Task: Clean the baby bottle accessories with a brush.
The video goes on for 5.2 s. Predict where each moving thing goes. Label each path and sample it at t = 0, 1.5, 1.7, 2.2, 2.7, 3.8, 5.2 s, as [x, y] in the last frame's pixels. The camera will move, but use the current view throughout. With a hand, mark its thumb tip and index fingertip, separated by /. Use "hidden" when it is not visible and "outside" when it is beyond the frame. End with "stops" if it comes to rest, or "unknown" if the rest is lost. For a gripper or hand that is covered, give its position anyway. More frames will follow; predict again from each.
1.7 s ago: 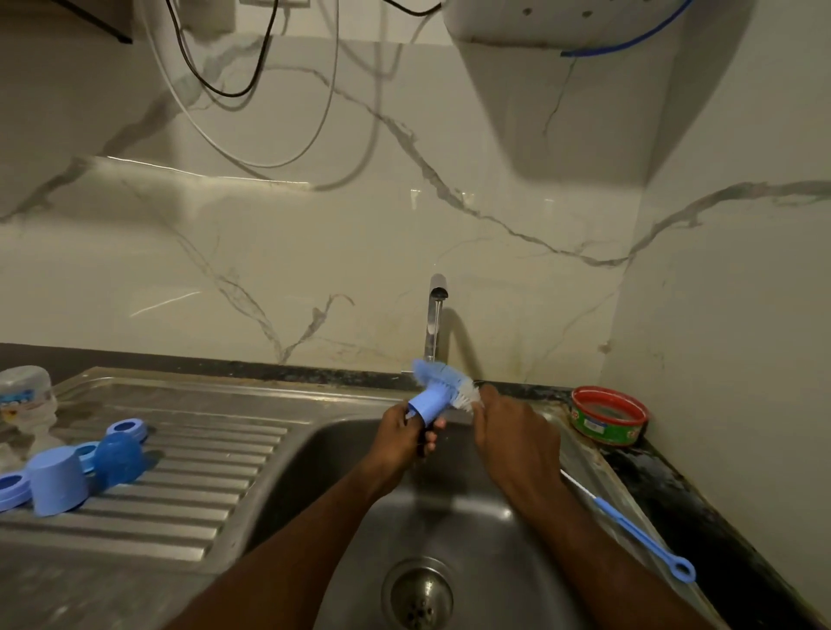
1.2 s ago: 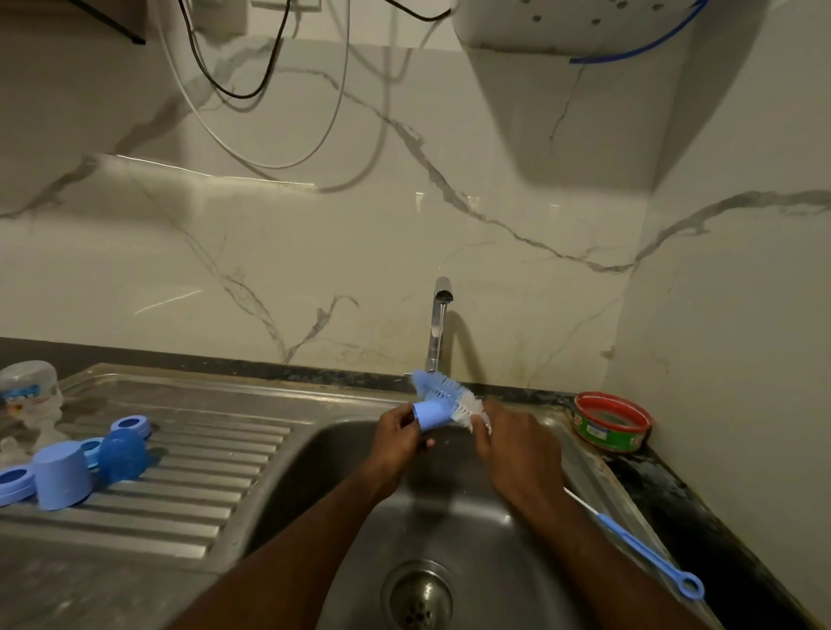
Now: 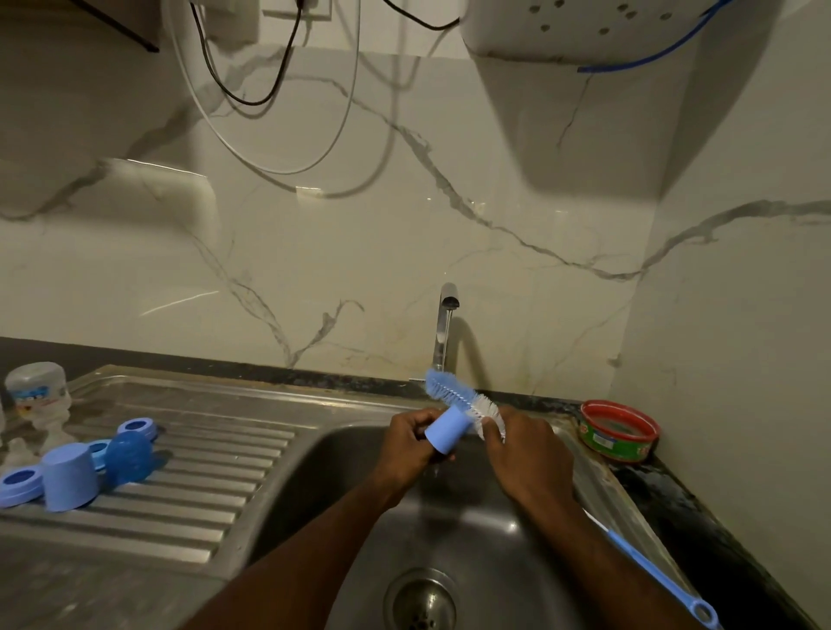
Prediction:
small light-blue bottle cap: [447, 430] [441, 427] [435, 417] [435, 419] [415, 416] [438, 412] [440, 410]
blue and white bottle brush: [571, 499] [560, 496] [560, 488] [566, 484] [554, 487] [555, 472] [555, 478]
left hand: [458, 432]/[458, 415] [451, 427]/[459, 428] [440, 412]/[448, 421] [451, 424]/[452, 411] [430, 408]/[428, 404] [450, 420]/[455, 426] [447, 410]/[451, 420]
right hand: [488, 414]/[499, 405] [478, 415]/[488, 407] [474, 416]/[479, 406] [484, 409]/[491, 399] [472, 413]/[479, 404] [477, 402]/[483, 394] [476, 403]/[485, 389]

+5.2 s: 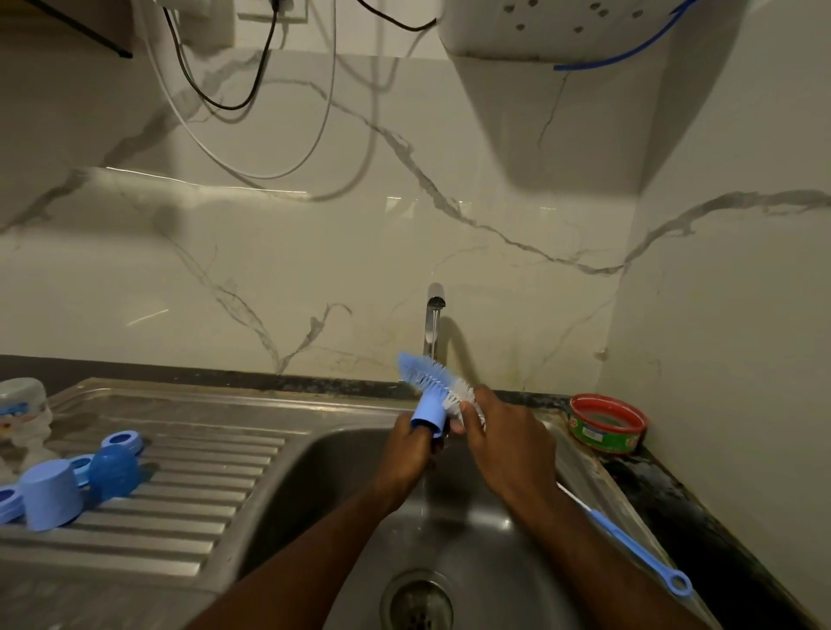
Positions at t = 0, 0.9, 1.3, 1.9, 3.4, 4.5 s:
small light-blue bottle cap: [430, 410] [406, 415] [398, 416] [415, 426] [422, 410] [428, 419]
blue and white bottle brush: [545, 473] [550, 478] [542, 473] [552, 496] [543, 485] [546, 489]
left hand: [437, 410]/[442, 420] [417, 415]/[424, 407] [415, 414]/[415, 399] [418, 422]/[416, 412] [423, 406]/[417, 410] [426, 418]/[411, 400]
right hand: [465, 402]/[473, 388] [462, 407]/[470, 399] [458, 410]/[466, 404] [461, 424]/[470, 415] [450, 429]/[461, 415] [449, 431]/[461, 424]

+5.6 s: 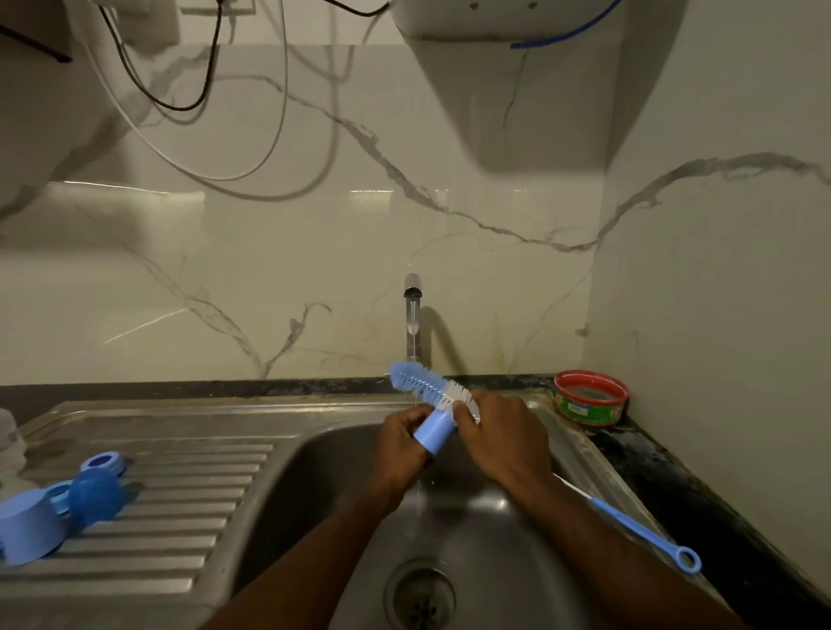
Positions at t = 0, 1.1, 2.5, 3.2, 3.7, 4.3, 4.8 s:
small light-blue bottle cap: [435, 430] [432, 416] [397, 413] [417, 421] [407, 421] [406, 430] [407, 438]
blue and white bottle brush: [545, 468] [547, 460] [529, 483] [534, 469] [546, 475] [554, 477] [601, 495]
left hand: [451, 428]/[444, 413] [450, 419]/[446, 406] [407, 403]/[427, 407] [429, 418]/[425, 401] [419, 411]/[410, 398] [422, 419]/[382, 380] [422, 451]/[425, 441]
right hand: [457, 396]/[468, 392] [465, 384]/[480, 387] [433, 407]/[441, 400] [454, 410]/[459, 411] [451, 407]/[459, 399] [449, 418]/[463, 414] [496, 427]/[506, 430]

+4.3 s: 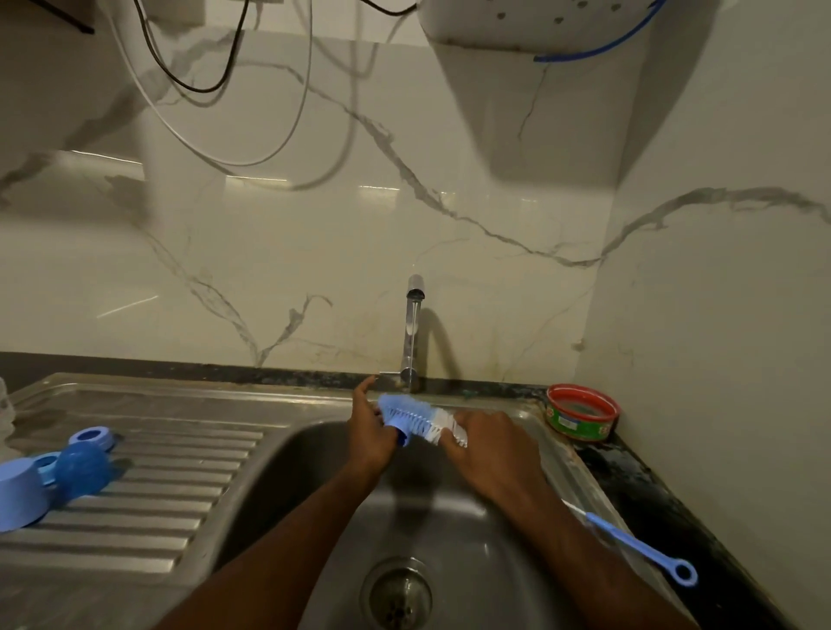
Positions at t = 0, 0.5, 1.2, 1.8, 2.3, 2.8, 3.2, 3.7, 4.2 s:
small light-blue bottle cap: [397, 430] [398, 437] [393, 461] [388, 434] [406, 438] [411, 439] [415, 431] [413, 429] [416, 438]
blue and white bottle brush: [540, 488] [584, 509] [591, 480] [541, 462] [549, 471] stops
left hand: [414, 420]/[378, 378] [411, 452]/[415, 442] [386, 463]/[388, 429] [407, 449]/[397, 417] [412, 451]/[411, 426] [421, 456]/[422, 428] [425, 463]/[425, 420] [429, 466]/[428, 417] [425, 467]/[427, 426]
right hand: [441, 422]/[455, 419] [486, 434]/[496, 438] [502, 444]/[508, 440] [438, 445]/[437, 424] [453, 434]/[462, 420] [456, 435]/[468, 421] [457, 425]/[470, 418] stops

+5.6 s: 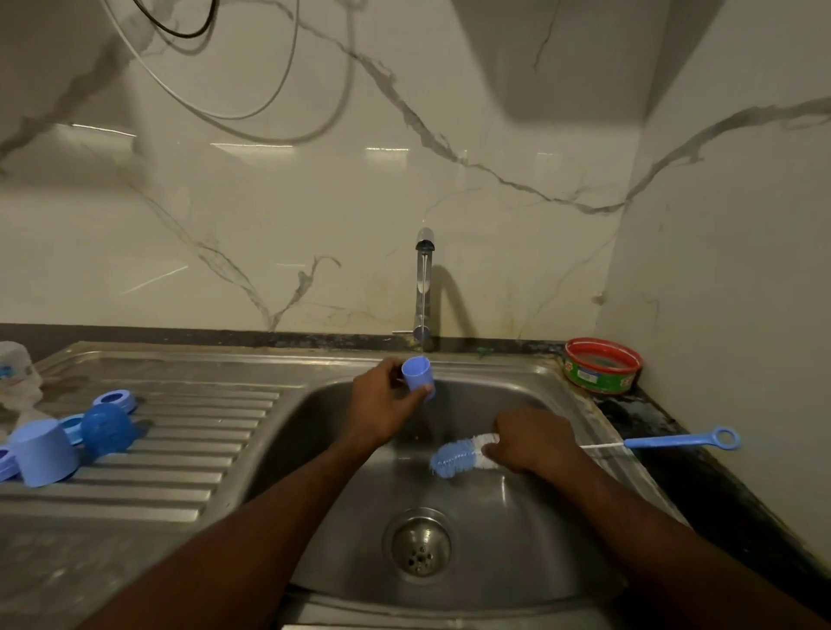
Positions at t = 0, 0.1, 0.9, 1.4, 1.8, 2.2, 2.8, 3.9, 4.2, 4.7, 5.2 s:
small light-blue bottle cap: [418, 375] [418, 396] [408, 419] [417, 419] [421, 383] [416, 386] [414, 386] [399, 418] [385, 389] [405, 409] [397, 364]
blue and white bottle brush: [584, 447] [583, 447] [587, 447] [585, 448] [582, 449] [583, 452] [584, 452] [582, 435] [584, 439] [554, 449] [535, 378]
left hand: [427, 394]/[412, 371] [428, 403]/[414, 380] [406, 418]/[414, 391] [421, 425]/[412, 407] [426, 396]/[408, 375] [424, 398]/[407, 378] [424, 393]/[409, 367] [408, 429]/[398, 395] [397, 413]/[377, 395] [411, 385]/[405, 410] [393, 329]/[399, 346]
right hand: [485, 440]/[496, 429] [483, 440]/[496, 430] [485, 444]/[498, 434] [484, 450]/[496, 441] [481, 454]/[495, 446] [480, 454]/[494, 449] [480, 452]/[495, 449] [477, 424]/[488, 412] [487, 421]/[499, 409] [481, 443]/[493, 446] [473, 418]/[482, 424]

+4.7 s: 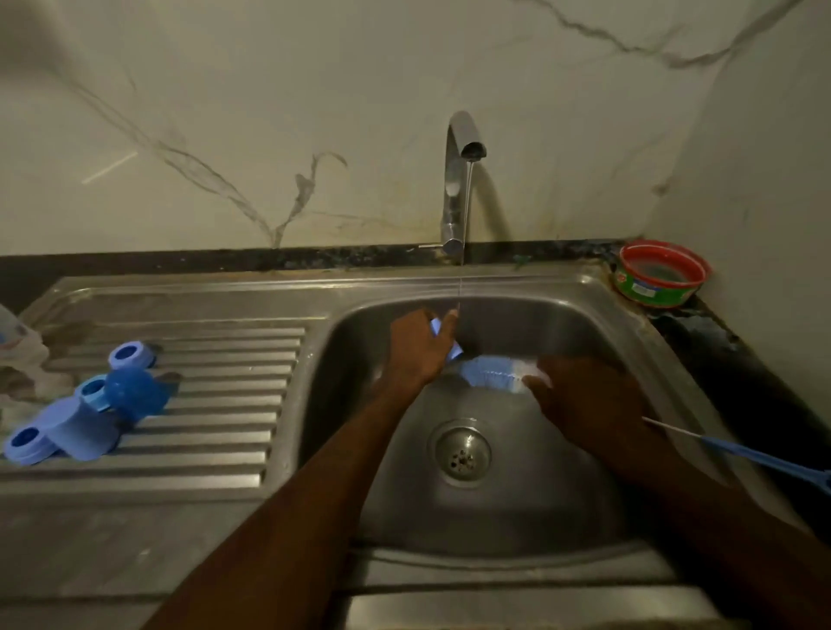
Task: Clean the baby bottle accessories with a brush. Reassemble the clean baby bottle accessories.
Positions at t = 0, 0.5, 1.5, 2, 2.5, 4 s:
small light-blue bottle cap: [444, 339] [433, 293] [398, 215] [394, 283] [415, 295] [281, 308]
blue and white bottle brush: [644, 420] [641, 355] outside [769, 292] outside outside
left hand: [448, 313]/[444, 340] [425, 252]/[432, 269] [421, 233]/[410, 204] [418, 301]/[411, 265] [432, 313]/[431, 280] [178, 306]/[194, 299]
right hand: [529, 373]/[539, 371] [524, 354]/[533, 358] [555, 290]/[582, 278] [637, 333]/[638, 328] [770, 358]/[791, 331] [275, 331]/[284, 300]

